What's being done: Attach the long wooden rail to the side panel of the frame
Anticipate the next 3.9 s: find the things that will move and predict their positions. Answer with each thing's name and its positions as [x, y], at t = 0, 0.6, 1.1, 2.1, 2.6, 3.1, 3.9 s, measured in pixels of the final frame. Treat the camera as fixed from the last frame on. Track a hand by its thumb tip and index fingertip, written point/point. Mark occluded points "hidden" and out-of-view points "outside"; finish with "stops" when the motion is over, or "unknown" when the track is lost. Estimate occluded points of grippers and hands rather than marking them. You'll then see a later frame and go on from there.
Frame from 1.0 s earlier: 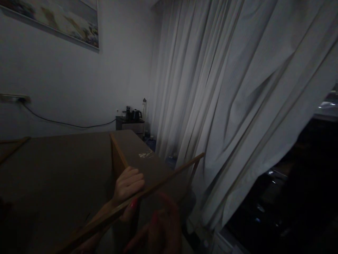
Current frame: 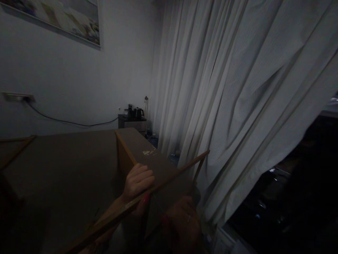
left hand: [150, 193]/[151, 187] [149, 195]/[151, 189] [148, 198]/[154, 188] [153, 189]/[150, 189] [152, 189]/[146, 191] [153, 186]/[145, 191] [151, 192]/[147, 191]
right hand: [168, 215]/[167, 229] [170, 216]/[163, 214] [168, 209]/[163, 227] [169, 210]/[165, 214] [167, 211]/[165, 226] [165, 211]/[156, 232] [166, 212]/[168, 231]

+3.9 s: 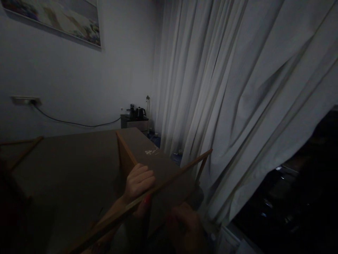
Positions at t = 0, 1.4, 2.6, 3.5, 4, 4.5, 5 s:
small metal hex key: [164, 207] [160, 204] [163, 202] [161, 205] [158, 206] [160, 204] [155, 208]
right hand: [167, 214]/[170, 233] [166, 219]/[160, 216] [168, 210]/[168, 206] [168, 219]/[165, 218] [171, 221]/[163, 221] [169, 221]/[161, 213] [158, 234]/[155, 227]

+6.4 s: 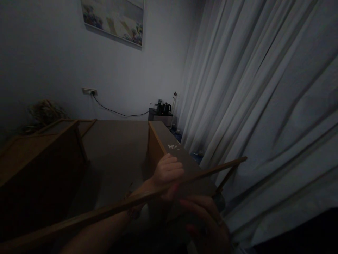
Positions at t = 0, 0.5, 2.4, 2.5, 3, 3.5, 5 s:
right hand: [188, 224]/[182, 206] [204, 197]/[203, 184] [191, 201]/[181, 234] [190, 203]/[180, 231] [194, 207]/[189, 225] [192, 206]/[189, 223] [190, 210]/[183, 198]

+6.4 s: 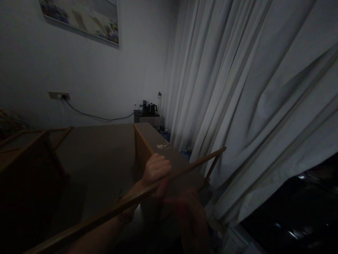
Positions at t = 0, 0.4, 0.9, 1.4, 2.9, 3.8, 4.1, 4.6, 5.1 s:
right hand: [179, 206]/[167, 204] [186, 200]/[177, 201] [184, 203]/[176, 184] [178, 209]/[169, 205] [189, 200]/[182, 193] [181, 206]/[173, 201] [181, 211]/[172, 206] [185, 199]/[182, 195] [181, 203]/[177, 197]

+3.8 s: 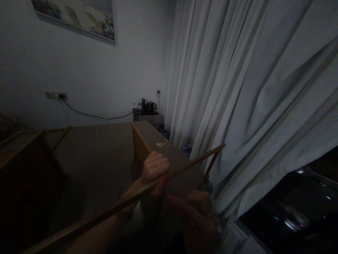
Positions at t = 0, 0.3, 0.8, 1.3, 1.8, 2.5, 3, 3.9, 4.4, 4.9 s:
right hand: [180, 204]/[171, 199] [179, 208]/[170, 203] [184, 196]/[181, 193] [180, 200]/[176, 194] [186, 199]/[180, 191] [184, 212]/[175, 205] [180, 206]/[176, 202] [184, 204]/[176, 197] [187, 201]/[181, 192] [177, 215]/[176, 203]

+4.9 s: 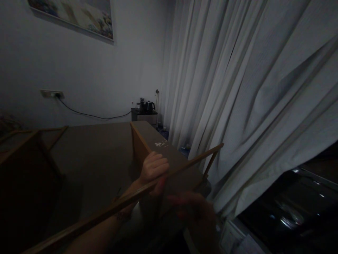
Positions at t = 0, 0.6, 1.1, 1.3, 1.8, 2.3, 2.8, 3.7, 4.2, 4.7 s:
right hand: [176, 214]/[175, 203] [186, 195]/[182, 191] [181, 201]/[182, 193] [183, 196]/[183, 179] [181, 209]/[172, 205] [182, 200]/[176, 196] [181, 202]/[179, 189] [193, 184]/[190, 178] [187, 198]/[179, 190] [179, 195]/[172, 189]

